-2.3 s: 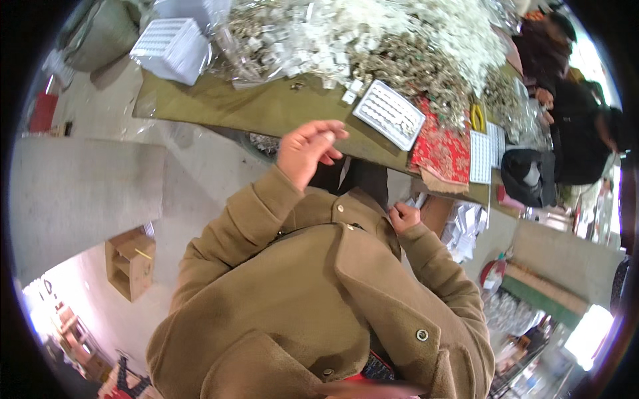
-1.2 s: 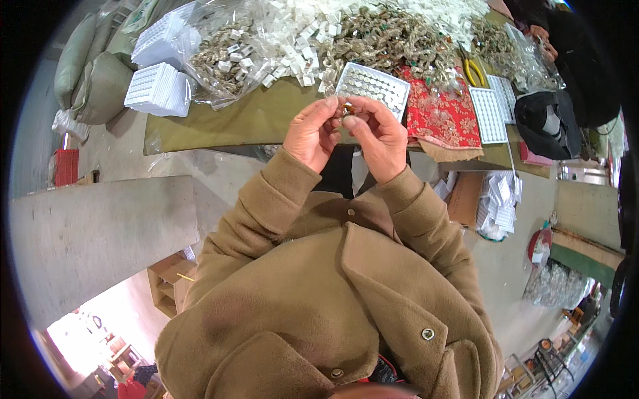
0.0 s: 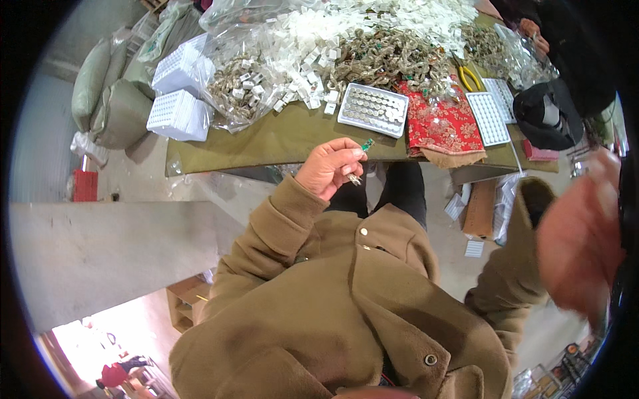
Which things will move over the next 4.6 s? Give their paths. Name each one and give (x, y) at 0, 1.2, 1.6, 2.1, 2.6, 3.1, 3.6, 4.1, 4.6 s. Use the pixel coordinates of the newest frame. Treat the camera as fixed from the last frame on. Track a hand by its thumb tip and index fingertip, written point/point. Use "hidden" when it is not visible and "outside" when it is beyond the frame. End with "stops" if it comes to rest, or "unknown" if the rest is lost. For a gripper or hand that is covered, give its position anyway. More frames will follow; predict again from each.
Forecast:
coiled wire LED string with green circuit board: (355, 176) (379, 208) (382, 174) (379, 160) (375, 151) (369, 175) (361, 163) (364, 169) (362, 168)
small white hinged battery case: hidden hidden hidden hidden hidden hidden (345, 111) (357, 120) (363, 120)
left hand: (357, 150)/(359, 155) (385, 183)/(387, 186) (377, 161)/(381, 160) (377, 160)/(376, 159) (336, 128)/(338, 124) (320, 102)/(309, 107) (344, 122)/(354, 115) (350, 135)/(354, 118) (354, 136)/(356, 114)

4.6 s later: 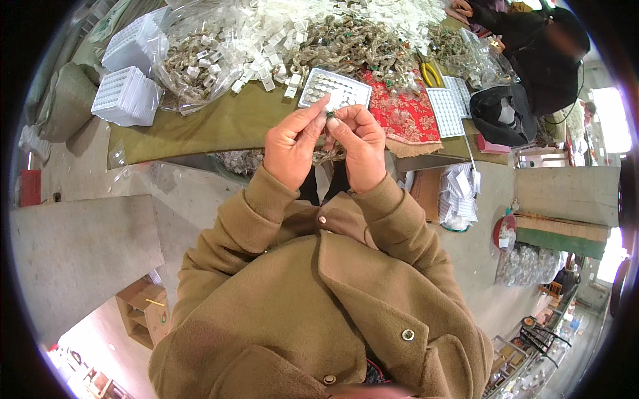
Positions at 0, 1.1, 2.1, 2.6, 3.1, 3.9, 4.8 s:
coiled wire LED string with green circuit board: (329, 156) (336, 147) (347, 140) (318, 136) (332, 141) stops
small white hinged battery case: (332, 106) (340, 108) (316, 116) (322, 128) (311, 121) (314, 113) (310, 116)
left hand: (321, 122)/(325, 99) (331, 127)/(332, 116) (305, 114)/(318, 112) (310, 123)/(323, 127) (310, 129)/(317, 123) (307, 120)/(314, 115) (305, 121)/(312, 120)
right hand: (334, 121)/(336, 118) (336, 129)/(340, 124) (337, 132)/(340, 127) (346, 145)/(352, 132) (339, 110)/(340, 105) (335, 109)/(337, 101) (335, 114)/(332, 111)

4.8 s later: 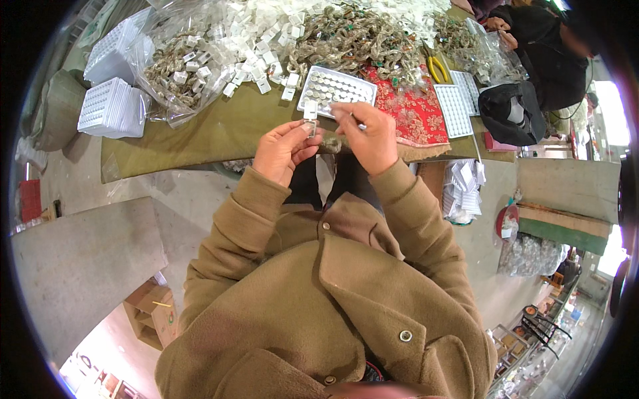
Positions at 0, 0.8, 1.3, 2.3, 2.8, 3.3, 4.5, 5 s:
coiled wire LED string with green circuit board: (330, 145) (330, 151) (337, 155) (378, 180) (367, 178) (367, 182) (358, 179) (364, 184)
small white hinged battery case: (310, 120) (318, 114) (333, 125) (376, 147) (369, 154) (375, 160) (370, 142) (375, 145)
left hand: (305, 126)/(312, 123) (315, 127)/(321, 121) (332, 140)/(332, 124) (359, 144)/(370, 147) (355, 145)/(365, 158) (372, 165)/(379, 159) (358, 139)/(374, 144) (364, 141)/(375, 146)
right hand: (338, 118)/(334, 115) (336, 118)/(339, 106) (347, 136)/(347, 132) (385, 137)/(367, 131) (371, 163)/(372, 140) (424, 135)/(423, 129) (410, 131)/(406, 125) (388, 145)/(388, 143)

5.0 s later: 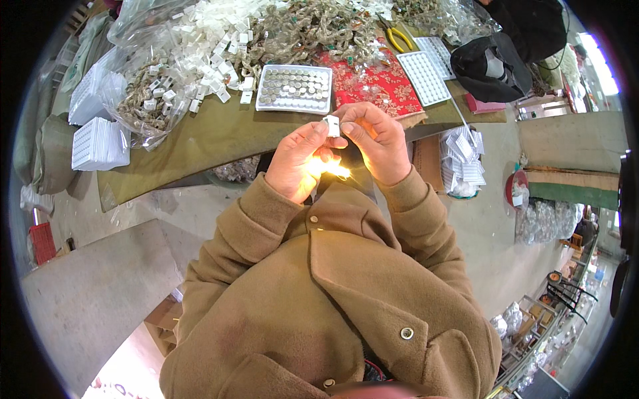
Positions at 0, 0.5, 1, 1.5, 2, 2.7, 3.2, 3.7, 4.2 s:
coiled wire LED string with green circuit board: (329, 169) (319, 170) (315, 169) (259, 146) (232, 136) (193, 125) (215, 137) hidden hidden
small white hinged battery case: (332, 127) (324, 129) (321, 132) (239, 118) hidden hidden hidden (249, 121) (260, 129)
coiled wire LED string with green circuit board: hidden hidden hidden hidden hidden (224, 48) (219, 94) (275, 98) (286, 114)
left hand: (319, 126)/(333, 128) (315, 126)/(326, 132) (316, 129)/(323, 135) (233, 109)/(247, 106) (212, 107)/(218, 105) (181, 96)/(187, 84) (219, 97)/(222, 105) (271, 103)/(269, 100) (281, 116)/(281, 114)
right hand: (345, 125)/(345, 123) (340, 129)/(339, 125) (335, 129)/(332, 125) (262, 83)/(257, 78) (235, 76)/(228, 73) (224, 48)/(219, 46) (239, 85)/(217, 75) (278, 92)/(281, 92) (291, 105)/(292, 99)

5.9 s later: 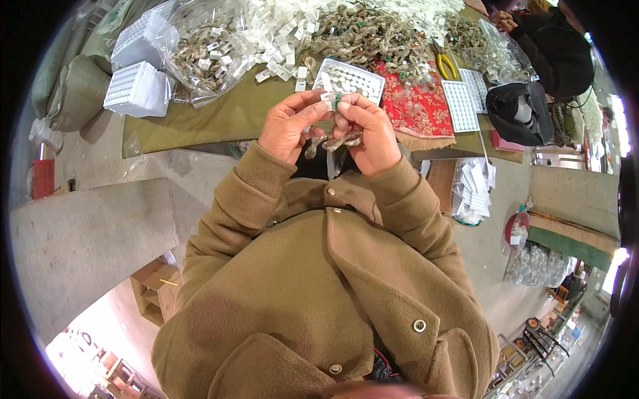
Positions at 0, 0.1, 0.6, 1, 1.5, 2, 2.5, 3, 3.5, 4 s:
coiled wire LED string with green circuit board: (313, 147) (312, 146) (315, 151) (318, 155) (321, 160) (318, 155) (326, 161) (328, 158) (323, 158) (324, 163)
small white hinged battery case: hidden hidden hidden hidden (299, 129) (304, 135) (327, 144) (327, 141) hidden hidden
coiled wire LED string with green circuit board: (339, 141) (338, 142) (344, 138) (342, 115) (344, 110) (338, 122) (362, 139) (363, 134) (358, 137) (351, 134)
small white hinged battery case: (327, 100) (329, 97) (335, 98) (324, 105) (319, 98) (318, 103) (344, 117) (349, 114) stops
left hand: (321, 106)/(324, 92) (320, 106)/(323, 92) (330, 111)/(331, 91) (321, 105)/(325, 103) (308, 99)/(317, 98) (310, 104)/(320, 104) (342, 125)/(349, 118) stops
right hand: (343, 104)/(341, 106) (338, 108)/(338, 110) (336, 109)/(336, 109) (339, 118)/(340, 108) (342, 114)/(348, 108) (371, 116)/(374, 108) (378, 103)/(381, 99) (373, 106)/(370, 99) (364, 115)/(367, 107) (357, 124)/(353, 116)

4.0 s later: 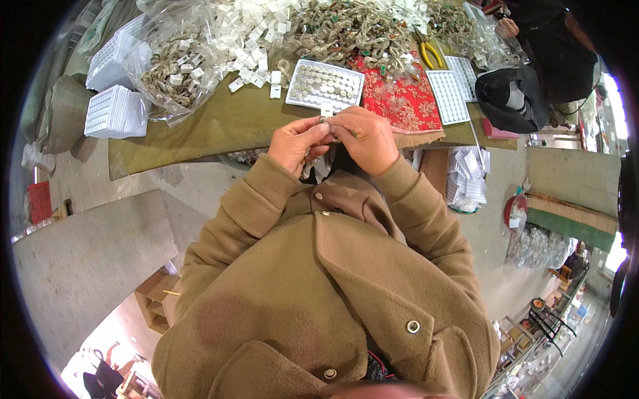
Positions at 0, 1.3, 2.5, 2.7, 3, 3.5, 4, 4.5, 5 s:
coiled wire LED string with green circuit board: (307, 170) (302, 167) hidden hidden (323, 174) (332, 183) (320, 189) hidden hidden
small white hinged battery case: hidden (302, 147) hidden hidden (311, 154) (315, 157) (313, 157) hidden hidden
coiled wire LED string with green circuit board: (332, 138) (331, 136) (337, 132) (329, 147) (342, 142) (347, 148) (344, 158) (341, 168) (326, 161)
small white hinged battery case: (326, 116) (319, 113) (337, 111) (337, 109) (335, 124) (332, 127) (332, 129) (346, 140) (342, 129)
left hand: (322, 125)/(326, 119) (316, 119)/(320, 116) (328, 122)/(333, 115) (330, 119)/(338, 120) (320, 119)/(333, 124) (318, 123)/(330, 128) (320, 122)/(330, 135) (344, 142)/(353, 139) (338, 125)/(348, 130)
right hand: (337, 126)/(332, 119) (349, 95)/(344, 92) (338, 119)/(347, 95) (331, 121)/(328, 109) (337, 111)/(319, 116) (336, 124)/(321, 116) (340, 135)/(333, 121) (407, 123)/(407, 119) (384, 107)/(388, 106)

